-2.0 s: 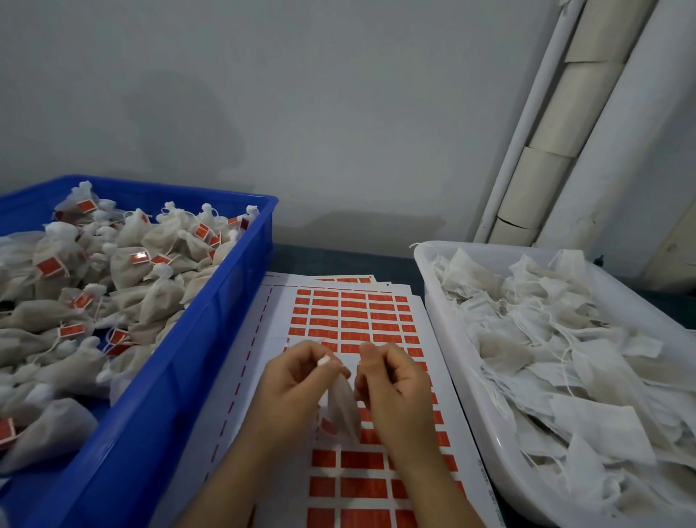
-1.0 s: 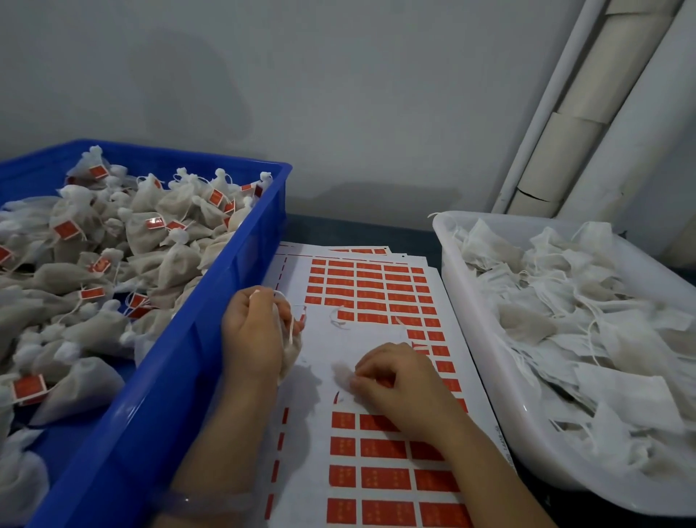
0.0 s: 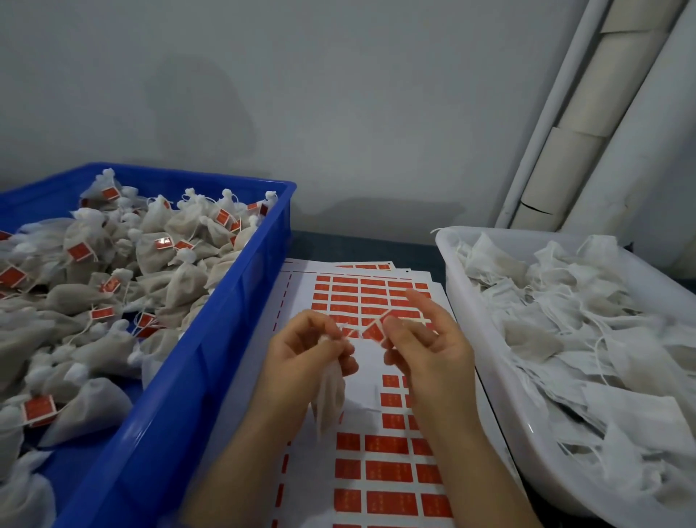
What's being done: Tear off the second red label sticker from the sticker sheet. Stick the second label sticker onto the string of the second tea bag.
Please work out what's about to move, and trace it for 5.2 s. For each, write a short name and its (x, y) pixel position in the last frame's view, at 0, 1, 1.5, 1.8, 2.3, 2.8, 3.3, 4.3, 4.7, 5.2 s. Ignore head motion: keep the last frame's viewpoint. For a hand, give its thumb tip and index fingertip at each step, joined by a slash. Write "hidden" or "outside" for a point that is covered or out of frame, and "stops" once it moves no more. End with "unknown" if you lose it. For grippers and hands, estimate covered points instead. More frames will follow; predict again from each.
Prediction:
white drawstring tea bag: (328, 394) (346, 410) (352, 418) (352, 420) (351, 422) (351, 425) (350, 419) stops
red label sticker: (377, 329) (389, 333) (382, 341) (374, 345) (377, 348) (375, 351) (377, 346) (366, 341) (371, 342) (371, 338)
left hand: (340, 337)/(347, 336) (361, 349)/(370, 331) (377, 376)/(383, 312) (380, 384)/(387, 321) (377, 385)/(386, 322) (378, 386)/(389, 323) (394, 359)/(372, 309) (365, 344)/(364, 339) (368, 344)/(366, 325) (369, 349)/(369, 330)
right hand: (390, 318)/(399, 294) (395, 335)/(388, 325) (379, 343)/(376, 338) (376, 354)/(373, 337) (371, 349)/(372, 337) (368, 347)/(372, 340) (374, 343)/(382, 334) (372, 351)/(360, 341) (379, 348)/(364, 336) (380, 345)/(376, 329)

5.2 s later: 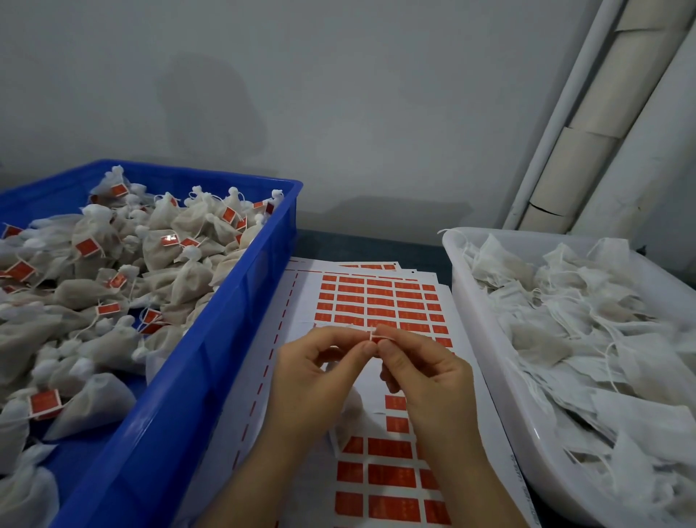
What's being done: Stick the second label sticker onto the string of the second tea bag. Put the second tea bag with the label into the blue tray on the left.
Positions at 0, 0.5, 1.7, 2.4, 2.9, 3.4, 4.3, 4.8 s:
white drawstring tea bag: (348, 418) (350, 418) (350, 419) (348, 417) (347, 418) (348, 419) (346, 392) (208, 272)
red label sticker: (375, 339) (376, 339) (379, 343) (373, 344) (375, 345) (375, 344) (282, 281) (233, 249)
left hand: (373, 350)/(374, 330) (372, 348)/(370, 336) (371, 346)/(373, 342) (365, 342)/(371, 343) (364, 342)/(370, 345) (371, 346)/(374, 351) (331, 319)/(340, 318) (399, 433)/(418, 441)
right hand: (384, 346)/(381, 330) (383, 345)/(382, 342) (382, 355)/(377, 342) (376, 357)/(370, 345) (381, 351)/(374, 335) (376, 350)/(369, 344) (329, 348)/(331, 349) (221, 238)/(222, 232)

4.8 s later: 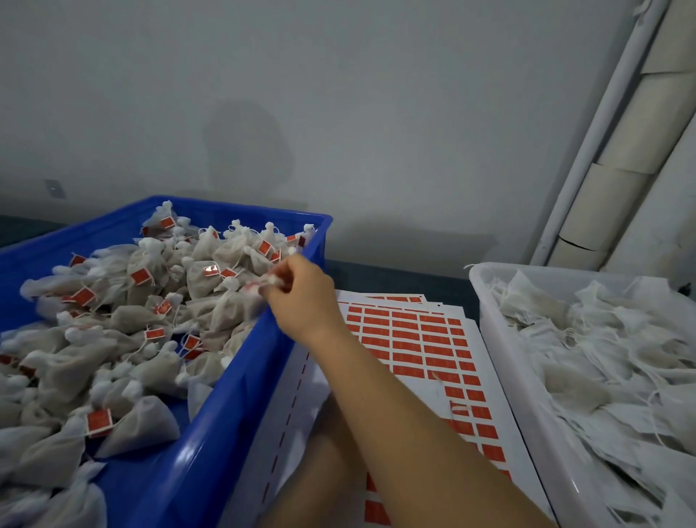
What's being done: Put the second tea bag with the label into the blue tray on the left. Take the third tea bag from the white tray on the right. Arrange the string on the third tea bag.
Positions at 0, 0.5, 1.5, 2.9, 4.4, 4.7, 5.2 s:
white drawstring tea bag: (248, 305) (244, 332) (244, 332) (244, 332) hidden hidden hidden
red label sticker: (272, 283) (255, 313) stops
white drawstring tea bag: hidden hidden (527, 324) (532, 324) (397, 434) (394, 427) (394, 440)
left hand: (427, 474)/(447, 486) (420, 422)/(425, 404) (403, 408)/(399, 407) (401, 407)/(397, 405) (411, 402)/(408, 392) (391, 383)/(397, 379) (400, 390)/(403, 397)
right hand: (262, 274)/(262, 268) (347, 293)/(348, 280) (516, 313)/(521, 318) (557, 280)/(542, 300) (406, 385)/(412, 375) (409, 389)/(409, 382) (408, 384)/(406, 384)

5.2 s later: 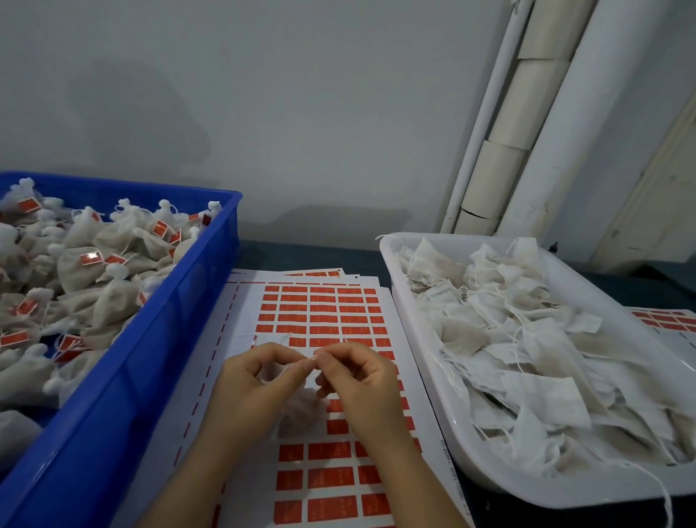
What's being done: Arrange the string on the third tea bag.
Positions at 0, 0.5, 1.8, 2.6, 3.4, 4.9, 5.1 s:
white drawstring tea bag: (302, 407) (300, 410) (294, 399) (300, 400) (319, 376) (305, 393) (304, 416)
left hand: (308, 359)/(311, 365) (297, 360)/(301, 371) (297, 348)/(305, 355) (307, 358)/(308, 354) (301, 373)/(298, 370) (299, 355)/(314, 356) (310, 371)/(319, 369)
right hand: (314, 352)/(311, 352) (343, 335)/(328, 336) (343, 333)/(339, 325) (337, 347)/(323, 346) (306, 370)/(300, 370) (303, 369)/(298, 362) (315, 365)/(304, 360)

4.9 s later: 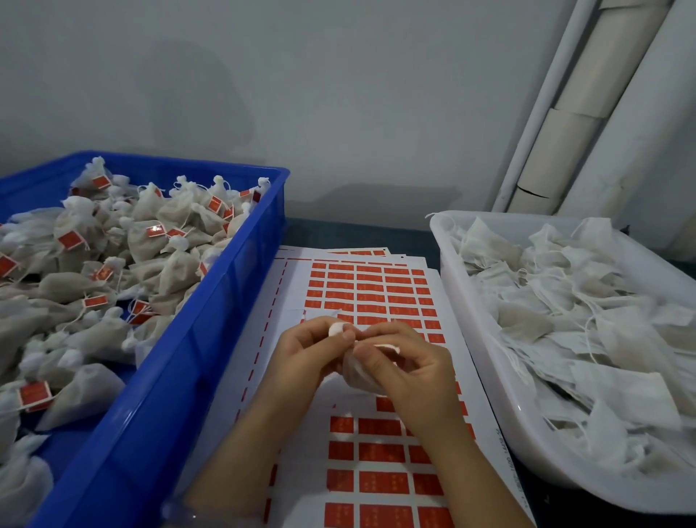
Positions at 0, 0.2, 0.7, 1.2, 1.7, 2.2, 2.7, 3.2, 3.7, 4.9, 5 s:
white drawstring tea bag: (360, 368) (360, 390) (359, 390) (343, 382) (343, 386) (346, 384) (355, 378) (348, 382) (358, 382) (374, 387) (379, 389)
left hand: (353, 330)/(367, 332) (365, 346)/(374, 345) (361, 347)/(372, 352) (359, 336)/(375, 339) (358, 333)/(367, 340) (351, 330)/(357, 326) (356, 332)/(368, 334) (354, 336)/(371, 355) (354, 336)/(370, 342) (373, 372)/(373, 362) (371, 368)/(371, 359)
right hand: (359, 344)/(354, 337) (372, 340)/(360, 335) (367, 339)/(352, 338) (358, 347)/(340, 334) (354, 343)/(350, 346) (355, 345)/(356, 351) (362, 340)/(363, 347) (352, 346)/(353, 341) (360, 345)/(356, 333) (380, 332)/(379, 321) (385, 323)/(374, 318)

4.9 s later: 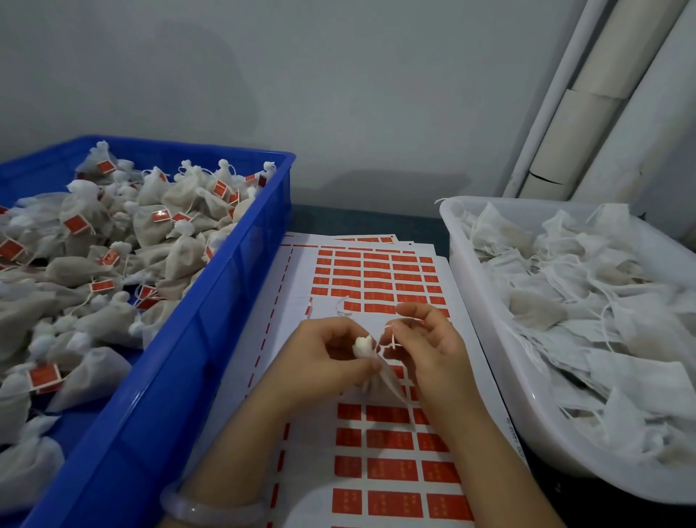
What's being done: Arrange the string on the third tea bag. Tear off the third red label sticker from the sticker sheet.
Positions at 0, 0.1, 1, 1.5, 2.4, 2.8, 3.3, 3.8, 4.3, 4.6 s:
white drawstring tea bag: (383, 373) (387, 375) (387, 377) (386, 388) (384, 407) (380, 388) (360, 386) (354, 376) (295, 333) (298, 346)
left hand: (381, 358)/(382, 348) (379, 354)/(379, 345) (373, 370)/(373, 358) (370, 376)/(373, 373) (385, 374)/(380, 308) (385, 354)/(368, 311) (367, 344)/(371, 340) (364, 340)/(365, 332) (287, 288)/(285, 268) (295, 303)/(295, 283)
right hand: (389, 317)/(387, 307) (394, 308)/(383, 304) (395, 316)/(377, 302) (390, 326)/(362, 320) (352, 345)/(360, 335) (378, 317)/(374, 319) (387, 315)/(381, 318) (406, 310)/(390, 319) (432, 304)/(434, 302) (419, 310)/(425, 299)

